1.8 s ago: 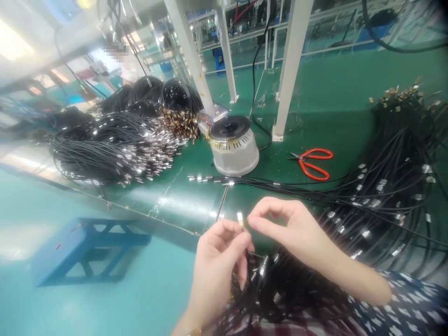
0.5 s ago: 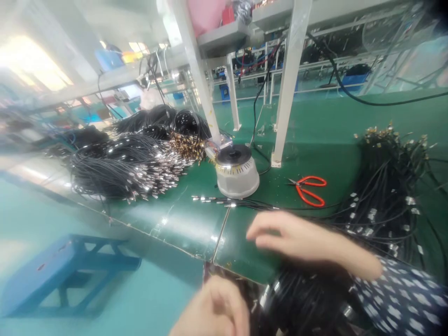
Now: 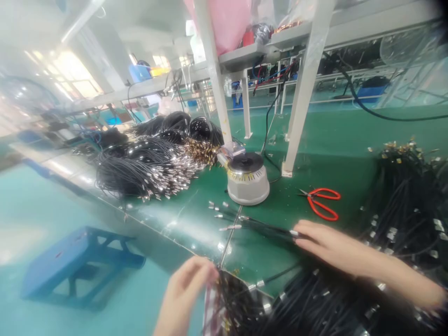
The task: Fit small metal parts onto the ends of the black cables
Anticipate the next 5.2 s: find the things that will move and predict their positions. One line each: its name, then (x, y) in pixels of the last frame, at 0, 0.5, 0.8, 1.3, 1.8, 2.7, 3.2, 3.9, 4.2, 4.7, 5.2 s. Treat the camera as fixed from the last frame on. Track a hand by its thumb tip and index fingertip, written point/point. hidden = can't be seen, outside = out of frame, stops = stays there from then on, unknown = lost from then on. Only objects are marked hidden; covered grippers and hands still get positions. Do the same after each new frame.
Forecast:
small bunch of black cables: (260, 227) (264, 244) (251, 243) (236, 242) (228, 249) (221, 266) (211, 264) (279, 234) (277, 229) (271, 237) (256, 231)
left hand: (211, 264)/(214, 275) (251, 235)/(246, 212) (235, 222)/(248, 214) (217, 221)/(240, 207) (232, 232)/(247, 223) (227, 243)/(244, 256) (233, 240)/(244, 248) (234, 180)/(249, 188) (266, 197)/(263, 200) (242, 200)/(255, 190) (260, 215)/(264, 206)
right hand: (298, 240)/(296, 246) (317, 254)/(329, 278) (291, 268)/(280, 251) (258, 234)/(264, 246) (248, 239)/(254, 249) (246, 244)/(247, 259) (246, 273)/(235, 239) (286, 246)/(276, 253) (288, 236)/(278, 248) (283, 238)/(271, 248) (269, 239)/(270, 249)

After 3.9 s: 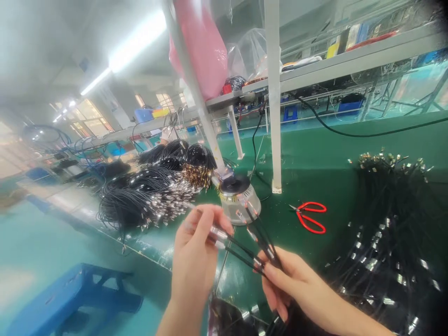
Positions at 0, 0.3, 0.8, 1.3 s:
small bunch of black cables: (245, 250) (244, 246) (240, 254) (231, 250)
left hand: (209, 208)/(221, 213) (236, 219)/(235, 221) (217, 223)/(232, 213) (236, 235)/(242, 226)
right hand: (261, 262)/(257, 271) (261, 253)/(258, 265) (257, 255)/(251, 266) (248, 257)/(250, 267)

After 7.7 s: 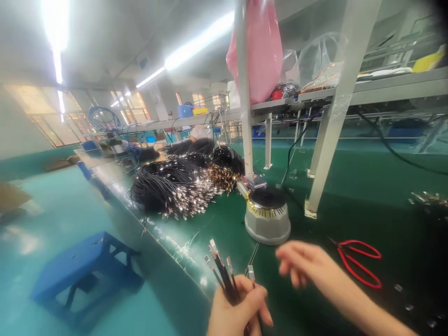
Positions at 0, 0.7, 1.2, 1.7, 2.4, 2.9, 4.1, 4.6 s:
small bunch of black cables: (230, 287) (233, 297) (235, 304) (249, 317) (248, 317) (254, 331) (246, 314) (251, 311)
piece of yellow tape: hidden hidden (287, 296) (300, 333) (298, 310) (289, 317) (286, 304) (286, 311)
piece of yellow tape: hidden hidden hidden hidden (319, 282) (311, 279) (311, 275) (317, 276)
right hand: (278, 252)/(277, 261) (266, 204)/(263, 210) (282, 270)/(291, 320) (289, 302)/outside (297, 312)/(309, 300) (288, 315)/(301, 304) (290, 306)/(300, 295) (288, 299)/(308, 291)

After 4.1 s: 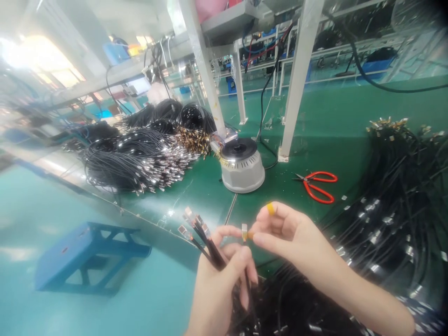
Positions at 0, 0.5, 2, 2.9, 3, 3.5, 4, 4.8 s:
small bunch of black cables: (214, 254) (218, 251) (222, 246) (215, 253) (213, 251) (220, 250) (215, 252) (217, 264)
piece of yellow tape: (247, 236) (248, 241) (197, 261) (179, 279) (175, 279) (179, 276) (169, 281) (164, 301)
piece of yellow tape: (270, 208) (275, 207) (268, 200) (262, 208) (261, 209) hidden hidden (252, 247)
left hand: (247, 240)/(242, 237) (250, 240)/(251, 253) (247, 242)/(260, 268) (251, 250)/(251, 254) (246, 245)/(247, 250) (257, 248)/(254, 252) (251, 245)/(247, 244) (256, 256)/(249, 238)
right hand: (250, 237)/(260, 226) (249, 232)/(267, 221) (251, 224)/(258, 217) (249, 240)/(253, 224) (253, 230)/(253, 229) (255, 234)/(270, 273) (257, 245)/(261, 230) (255, 245)/(264, 230)

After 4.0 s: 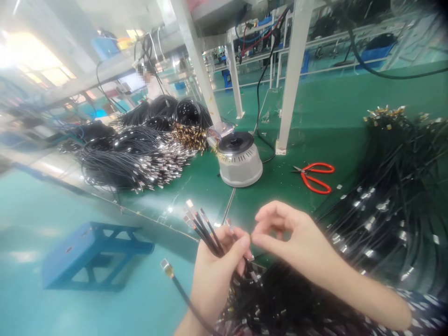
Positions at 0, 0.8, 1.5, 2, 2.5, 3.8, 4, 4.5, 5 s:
small bunch of black cables: (214, 244) (216, 254) (213, 253) (214, 252) (214, 253) (209, 249) (210, 250) (213, 247) (217, 245)
piece of yellow tape: (169, 272) (164, 291) (163, 292) (163, 292) (163, 292) (157, 286) (156, 288) (158, 285) (161, 281)
left hand: (249, 235)/(245, 235) (254, 246)/(247, 229) (253, 245)/(245, 226) (253, 248)/(246, 228) (250, 241)/(248, 228) (248, 240)/(241, 249) (247, 240)/(245, 250) (252, 243)/(248, 244) (251, 243)/(252, 258)
right hand: (254, 235)/(258, 221) (252, 235)/(261, 220) (253, 235)/(261, 223) (251, 235)/(260, 223) (251, 238)/(261, 229) (247, 232)/(261, 221) (245, 231)/(261, 220) (244, 230)/(268, 224) (241, 239)/(249, 219)

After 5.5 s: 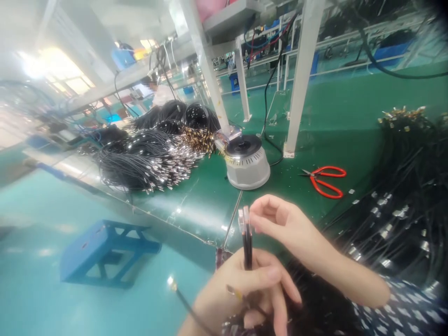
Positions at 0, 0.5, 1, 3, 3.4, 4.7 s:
small bunch of black cables: (248, 250) (222, 252) (222, 247) hidden (207, 250) (214, 261)
piece of yellow tape: (238, 294) (223, 269) hidden hidden hidden hidden
piece of yellow tape: hidden hidden hidden (220, 153) (231, 192) (257, 234)
left hand: (278, 265)/(295, 299) (246, 236)/(258, 256) (246, 233)/(252, 239) unknown
right hand: (248, 220)/(253, 214) (248, 243)/(253, 226) (246, 320)/outside (229, 157)/(224, 156) (226, 181)/(223, 205) (256, 235)/(261, 231)

